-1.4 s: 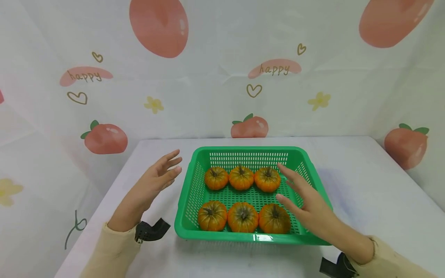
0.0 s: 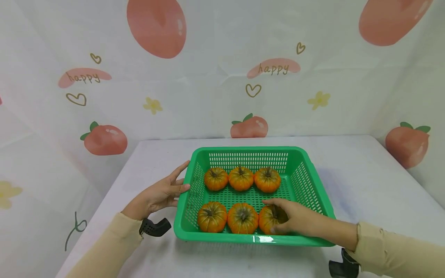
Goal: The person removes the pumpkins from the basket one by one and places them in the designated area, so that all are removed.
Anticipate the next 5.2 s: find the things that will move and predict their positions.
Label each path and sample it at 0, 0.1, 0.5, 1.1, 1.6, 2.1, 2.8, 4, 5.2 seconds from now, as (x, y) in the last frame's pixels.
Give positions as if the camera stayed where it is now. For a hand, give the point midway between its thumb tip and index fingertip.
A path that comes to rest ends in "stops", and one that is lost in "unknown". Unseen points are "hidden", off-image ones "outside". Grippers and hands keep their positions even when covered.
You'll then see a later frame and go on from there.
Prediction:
small orange pumpkin: (274, 220) (274, 220) (274, 220) (275, 220) (276, 214) (284, 197) (318, 163) (332, 170) (327, 177)
right hand: (262, 217) (263, 218) (264, 220) (266, 221) (266, 214) (276, 195) (316, 158) (330, 166) (325, 172)

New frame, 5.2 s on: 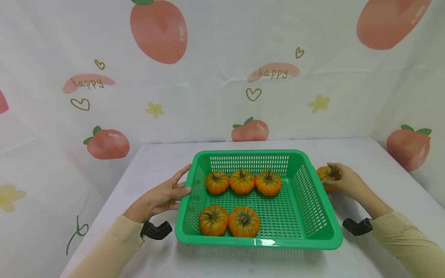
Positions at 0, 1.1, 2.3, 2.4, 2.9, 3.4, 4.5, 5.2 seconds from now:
right hand: (326, 175) (325, 172) (326, 172) (326, 172) (328, 170) (338, 155) (279, 180) (244, 207)

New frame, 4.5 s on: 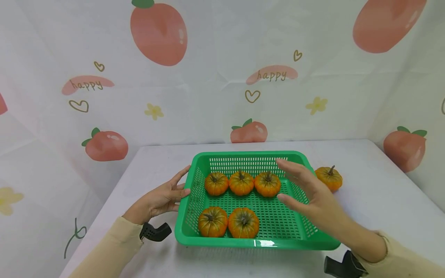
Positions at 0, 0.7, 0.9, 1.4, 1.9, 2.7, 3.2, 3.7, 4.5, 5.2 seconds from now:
small orange pumpkin: (243, 223) (243, 223) (243, 223) (243, 223) (243, 223) (243, 223) (243, 222) (245, 210) (267, 184) (299, 171)
right hand: (278, 181) (243, 208) (242, 212) (237, 215) (238, 221) (238, 224) (236, 222) (238, 208) (262, 180) (297, 166)

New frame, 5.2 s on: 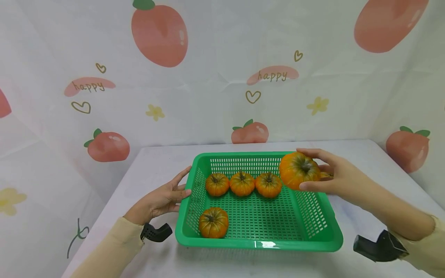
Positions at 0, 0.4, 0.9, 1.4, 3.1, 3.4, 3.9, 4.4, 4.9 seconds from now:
small orange pumpkin: (300, 171) (319, 166) (346, 164) (360, 167) (360, 183) stops
right hand: (298, 167) (321, 159) (348, 157) (364, 161) (364, 177) stops

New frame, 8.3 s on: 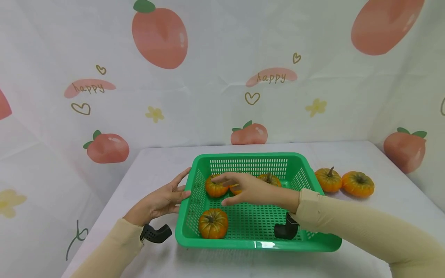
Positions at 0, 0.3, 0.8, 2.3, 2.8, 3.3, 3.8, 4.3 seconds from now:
small orange pumpkin: (213, 224) (213, 224) (213, 224) (214, 225) (216, 223) (219, 197) (236, 176) (268, 161)
right hand: (214, 194) (209, 207) (206, 224) (209, 226) (211, 223) (214, 197) (233, 175) (265, 160)

